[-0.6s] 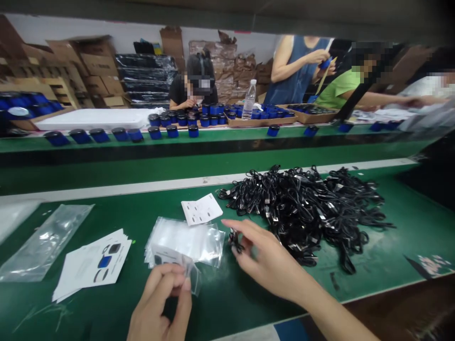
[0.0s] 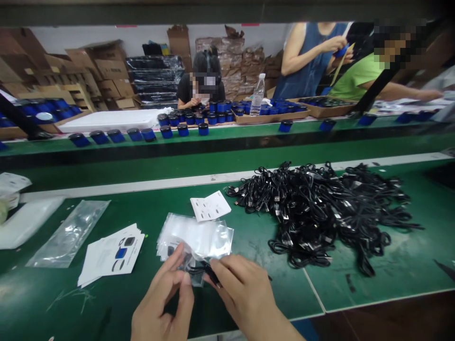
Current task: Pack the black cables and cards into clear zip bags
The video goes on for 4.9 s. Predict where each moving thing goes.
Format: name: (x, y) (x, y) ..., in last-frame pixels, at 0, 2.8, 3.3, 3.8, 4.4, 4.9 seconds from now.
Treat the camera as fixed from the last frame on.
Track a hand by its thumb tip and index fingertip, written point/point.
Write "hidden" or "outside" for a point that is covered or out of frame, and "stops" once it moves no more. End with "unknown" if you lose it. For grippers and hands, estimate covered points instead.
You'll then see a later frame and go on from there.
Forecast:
clear zip bag with card: (188, 265) outside hidden hidden hidden hidden
coiled black cable: (204, 269) outside hidden hidden hidden hidden
clear zip bag: hidden hidden (204, 240) (183, 297) (181, 307) (196, 284)
right hand: (214, 274)/(208, 266) (186, 316)/(184, 334) (204, 258)/(200, 247) (194, 282)/(193, 294) (211, 298)/(206, 317) (180, 314)/(199, 316)

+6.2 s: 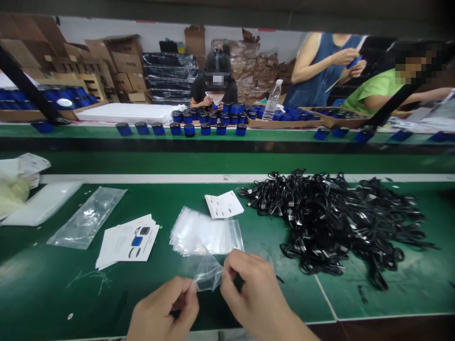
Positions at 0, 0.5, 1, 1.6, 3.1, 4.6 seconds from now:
clear zip bag: (205, 269) (191, 256) (178, 244) (180, 234) (204, 256) (216, 268)
folded white printed card: hidden (217, 204) (221, 236) (208, 287) (201, 252) (212, 265)
coiled black cable: hidden hidden hidden hidden (274, 241) (217, 270)
right hand: (228, 264)/(230, 280) (205, 206)/(216, 193) (223, 225)/(226, 238) (197, 298)/(197, 307) (283, 241)/(276, 245) (226, 266)/(229, 268)

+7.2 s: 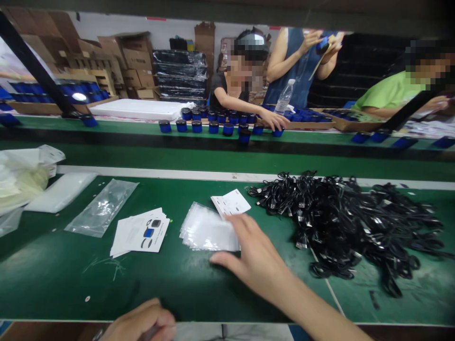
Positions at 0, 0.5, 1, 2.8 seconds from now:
stack of clear zip bags: (209, 229) (209, 229) (209, 229) (213, 243)
right hand: (211, 254)/(216, 226) (238, 200)/(228, 187) (239, 211)/(224, 198) (236, 243)/(244, 249)

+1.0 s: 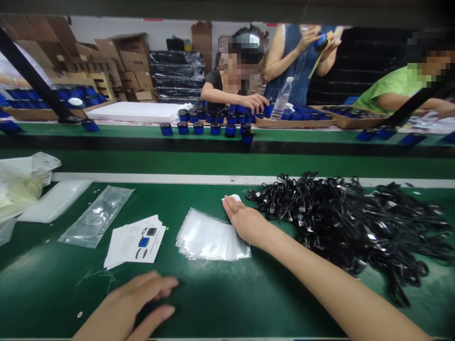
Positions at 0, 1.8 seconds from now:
stack of clear zip bags: (212, 237) (211, 251)
right hand: (238, 216)/(223, 202) (235, 251)/(242, 258)

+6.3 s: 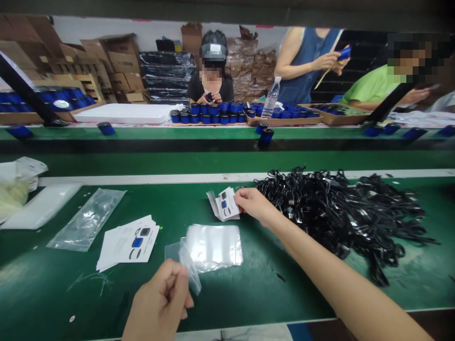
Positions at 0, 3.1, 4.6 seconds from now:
clear zip bag: (183, 263) (197, 265) (200, 266)
folded white printed card: (227, 203) (193, 259) (197, 266)
coiled black cable: hidden (249, 197) (204, 268)
left hand: (190, 266)/(186, 292) (212, 275)/(210, 285) (215, 287)/(222, 303)
right hand: (232, 197)/(237, 207) (250, 202)/(251, 204) (221, 265)/(221, 276)

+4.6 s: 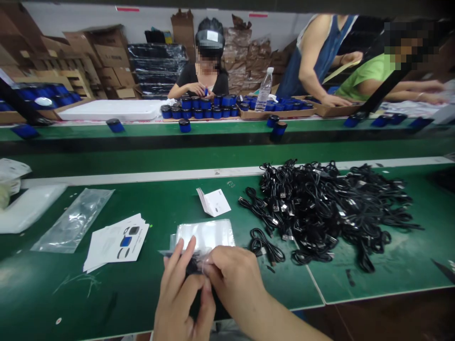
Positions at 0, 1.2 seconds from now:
clear zip bag: (186, 262) (202, 301)
folded white printed card: (183, 262) (203, 304)
coiled black cable: (191, 264) (199, 304)
left hand: (201, 282)/(208, 297) (187, 276)/(190, 286)
right hand: (209, 260)/(208, 271) (213, 274)/(212, 284)

